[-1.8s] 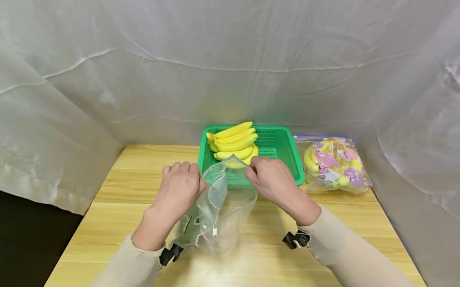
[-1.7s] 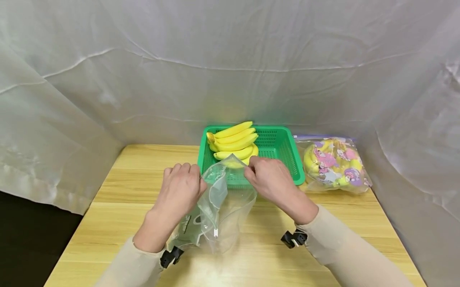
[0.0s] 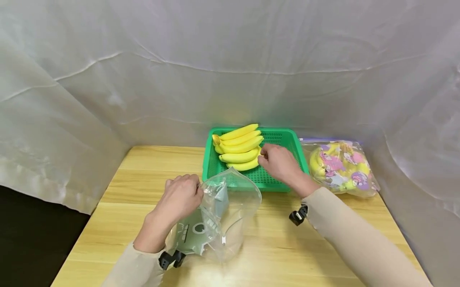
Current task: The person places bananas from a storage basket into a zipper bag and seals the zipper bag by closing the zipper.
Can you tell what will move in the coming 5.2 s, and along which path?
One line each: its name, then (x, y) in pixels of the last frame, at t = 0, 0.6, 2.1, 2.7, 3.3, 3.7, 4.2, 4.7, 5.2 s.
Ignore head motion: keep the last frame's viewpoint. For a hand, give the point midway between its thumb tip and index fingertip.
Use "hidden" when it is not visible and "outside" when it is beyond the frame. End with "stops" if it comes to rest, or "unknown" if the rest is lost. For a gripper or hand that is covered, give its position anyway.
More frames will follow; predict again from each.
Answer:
yellow banana bunch: (243, 159) (243, 159) (251, 171) (262, 168) (258, 153) (256, 154) (257, 159) (252, 168) (253, 169)
yellow banana bunch: (239, 140) (238, 139) (242, 152) stops
right hand: (261, 158) (258, 146) (268, 160) (270, 158) (256, 147) (254, 149) (251, 149) (251, 165) (256, 170)

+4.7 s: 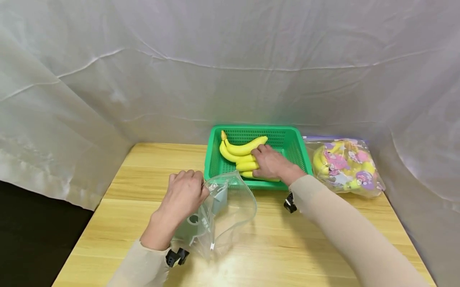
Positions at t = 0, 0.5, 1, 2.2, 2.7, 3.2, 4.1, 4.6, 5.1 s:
clear zipper bag with green print: (213, 217) (211, 217) (212, 217) (225, 223) (223, 227) (223, 224) (218, 224) (229, 216) (235, 207)
yellow banana bunch: (254, 167) (254, 168) (267, 162) (276, 209) (268, 209) (262, 212) (245, 224) (237, 216) (234, 206)
left hand: (200, 189) (202, 191) (206, 190) (228, 190) (245, 200) (251, 208) (237, 194) (215, 192) (201, 190)
right hand: (254, 164) (258, 168) (269, 160) (273, 191) (262, 186) (261, 189) (252, 201) (266, 203) (277, 184)

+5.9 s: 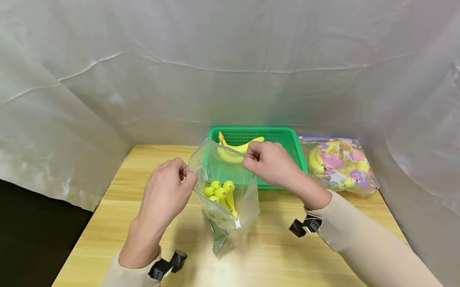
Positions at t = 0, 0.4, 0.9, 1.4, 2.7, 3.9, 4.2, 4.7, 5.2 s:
clear zipper bag with green print: (227, 199) (236, 202) (240, 212) (238, 212) (243, 210) stops
yellow banana bunch: (221, 199) (234, 203) (239, 218) (235, 216) stops
yellow banana bunch: (237, 150) (237, 150) (237, 150) (237, 150) (238, 149) (256, 164) stops
left hand: (188, 178) (187, 181) (196, 181) (201, 179) (207, 177) stops
right hand: (253, 164) (262, 163) (265, 165) (263, 171) (257, 141) (267, 160) (266, 155) (249, 156) (251, 156)

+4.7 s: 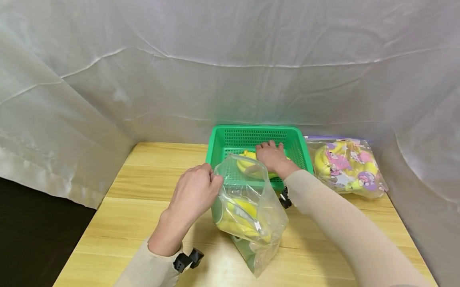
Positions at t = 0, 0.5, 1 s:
yellow banana bunch: (262, 164) (261, 164) (267, 155)
right hand: (253, 157) (255, 157) (261, 152)

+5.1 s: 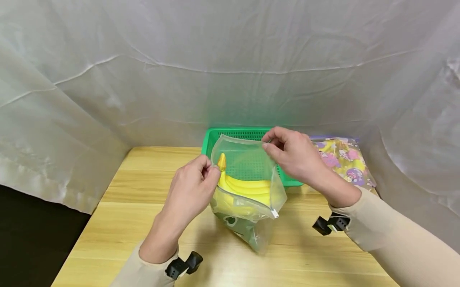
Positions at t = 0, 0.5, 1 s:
left hand: (212, 173) (216, 167) (214, 152)
right hand: (265, 145) (264, 205) (283, 189)

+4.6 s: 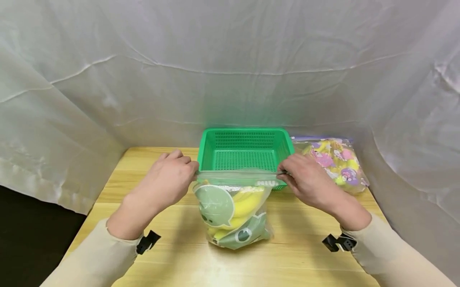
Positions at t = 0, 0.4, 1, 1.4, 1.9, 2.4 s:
left hand: (192, 177) (211, 174) (229, 171) (245, 170) (271, 168) (265, 167)

